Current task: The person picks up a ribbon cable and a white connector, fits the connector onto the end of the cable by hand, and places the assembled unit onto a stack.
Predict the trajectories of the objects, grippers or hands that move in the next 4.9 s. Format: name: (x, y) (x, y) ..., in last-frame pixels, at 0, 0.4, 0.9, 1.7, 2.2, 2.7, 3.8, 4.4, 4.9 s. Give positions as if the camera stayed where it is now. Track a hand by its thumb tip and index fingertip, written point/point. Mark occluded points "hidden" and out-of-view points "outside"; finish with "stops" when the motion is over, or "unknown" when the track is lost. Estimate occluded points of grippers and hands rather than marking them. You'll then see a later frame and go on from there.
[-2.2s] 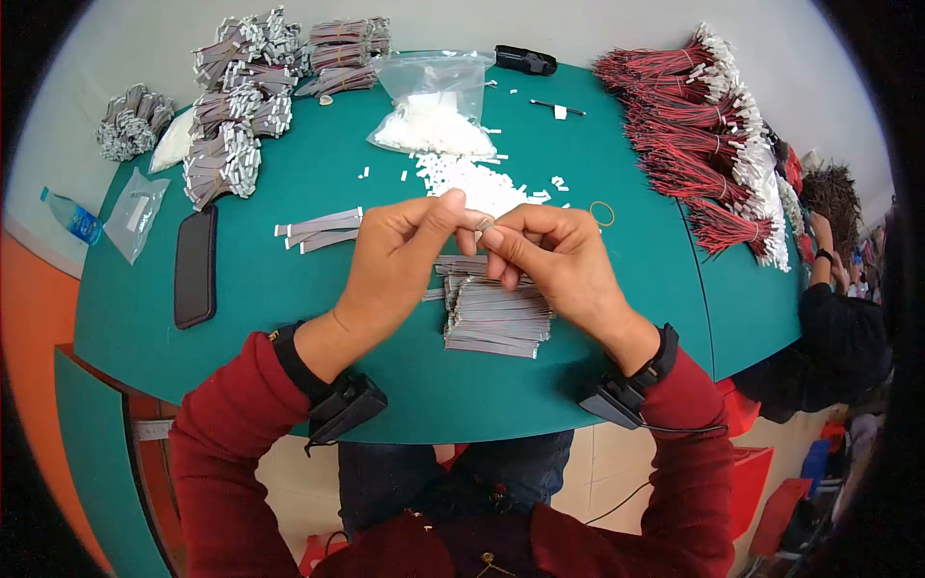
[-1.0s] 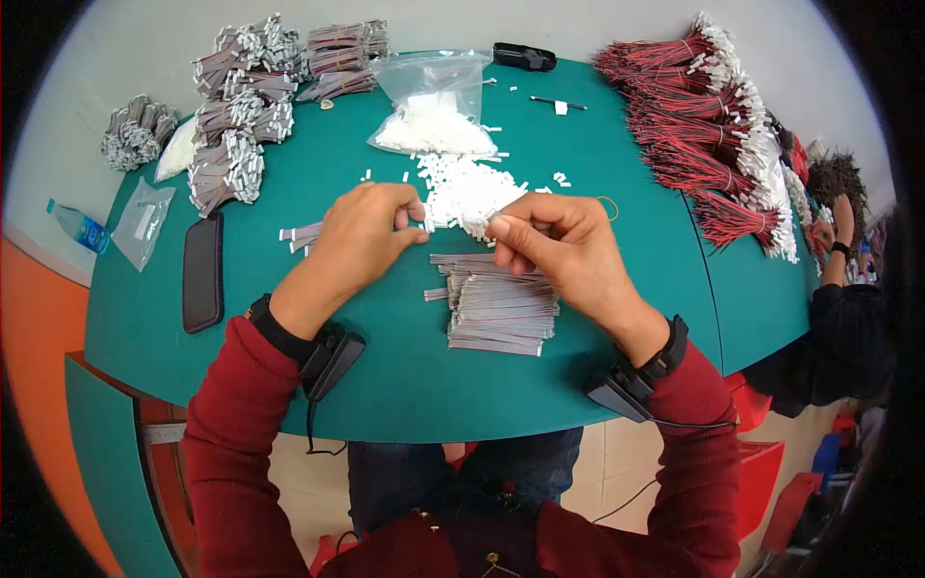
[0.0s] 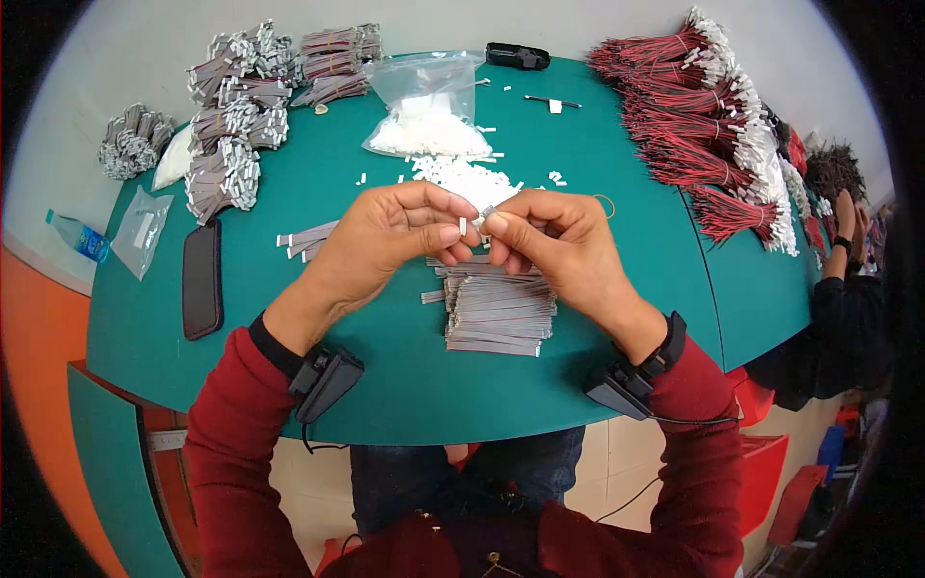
grey ribbon cable: (486, 219) (484, 220) (482, 224) (475, 234) (475, 235) (475, 235) hidden (478, 236) (478, 240)

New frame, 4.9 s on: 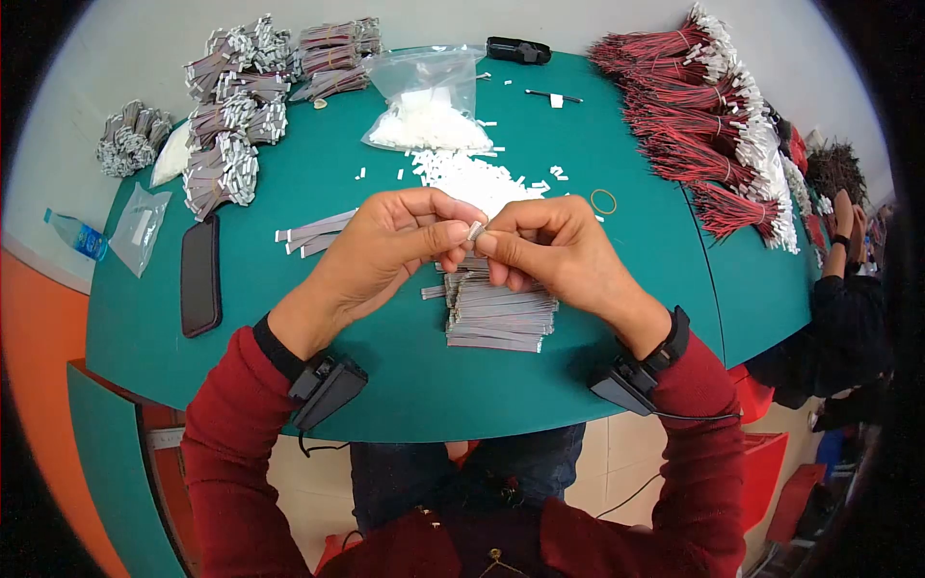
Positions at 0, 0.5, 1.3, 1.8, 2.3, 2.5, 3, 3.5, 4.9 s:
grey ribbon cable: (480, 234) (481, 236) (481, 233) (481, 231) (481, 229) (481, 222) (476, 235) (475, 247) (509, 227)
small white connector: (474, 230) (475, 232) (475, 232) (477, 228) (476, 221) (476, 218) (470, 229) hidden (517, 284)
left hand: (464, 231)/(479, 222) (469, 232)/(481, 223) (467, 235)/(479, 222) (470, 234)/(479, 220) (472, 234)/(481, 220) (465, 221)/(476, 210) (466, 217)/(447, 248) (476, 231)/(458, 263) (482, 231)/(479, 217)
right hand: (485, 241)/(488, 261) (487, 241)/(492, 265) (487, 235)/(495, 261) (487, 236)/(496, 258) (486, 232)/(496, 254) (490, 225)/(494, 252) (481, 242)/(490, 270) (480, 250)/(492, 280) (509, 197)/(498, 212)

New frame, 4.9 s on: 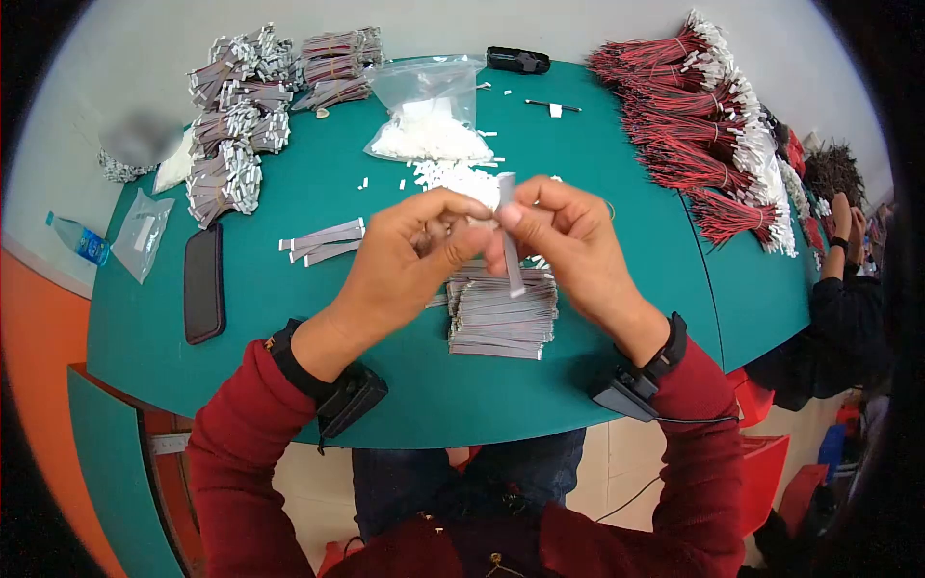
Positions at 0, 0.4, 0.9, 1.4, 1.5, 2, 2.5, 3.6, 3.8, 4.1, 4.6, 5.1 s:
grey ribbon cable: (510, 238) (499, 256) (502, 270) (495, 267) (494, 269) (490, 222) (488, 222) (479, 235) stops
small white connector: hidden hidden hidden hidden hidden (429, 232) (427, 233) (462, 224) (465, 230) (468, 234) stops
left hand: (483, 242)/(480, 228) (474, 227)/(478, 222) (473, 227)/(478, 223) (473, 226)/(477, 235) (468, 229)/(466, 236) (424, 234)/(421, 219) (423, 239)/(418, 221) (458, 215)/(468, 217) (459, 220)/(471, 221) (463, 224)/(476, 223) stops
right hand: (510, 209)/(499, 224) (491, 234)/(486, 250) (486, 245)/(484, 260) (483, 244)/(479, 262) (480, 246)/(474, 263) (497, 227)/(490, 244) (495, 229)/(489, 247) (487, 242)/(481, 261) stops

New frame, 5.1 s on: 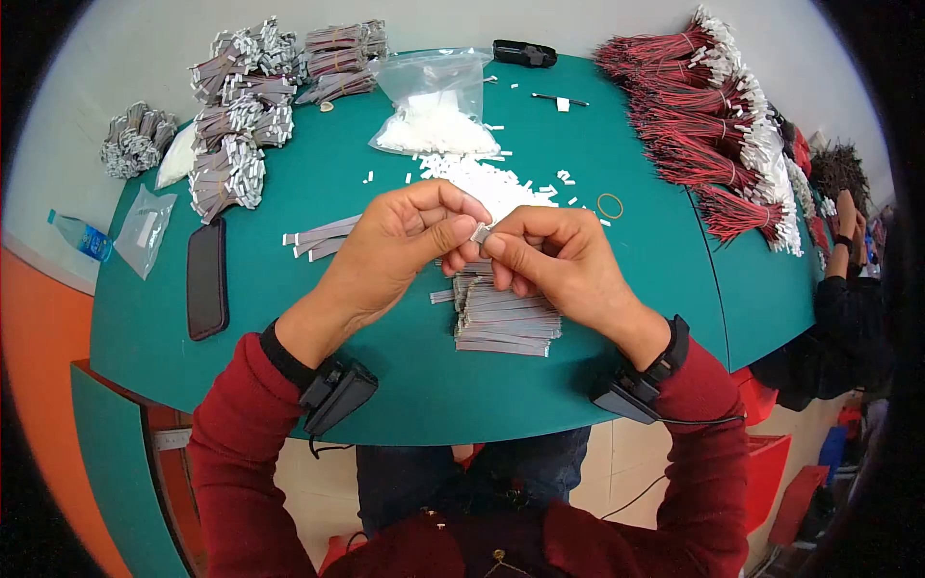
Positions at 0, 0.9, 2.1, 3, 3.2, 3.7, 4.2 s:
left hand: (473, 222)/(485, 221) (477, 232)/(484, 225) (468, 214)/(465, 245) (482, 244)/(471, 247) (483, 245)/(484, 239) (469, 224)/(472, 221) (484, 233)/(486, 224)
right hand: (492, 244)/(489, 262) (495, 246)/(498, 268) (496, 240)/(495, 262) (496, 254)/(507, 278) (494, 254)/(508, 278) (499, 253)/(514, 279) (503, 226)/(503, 250)

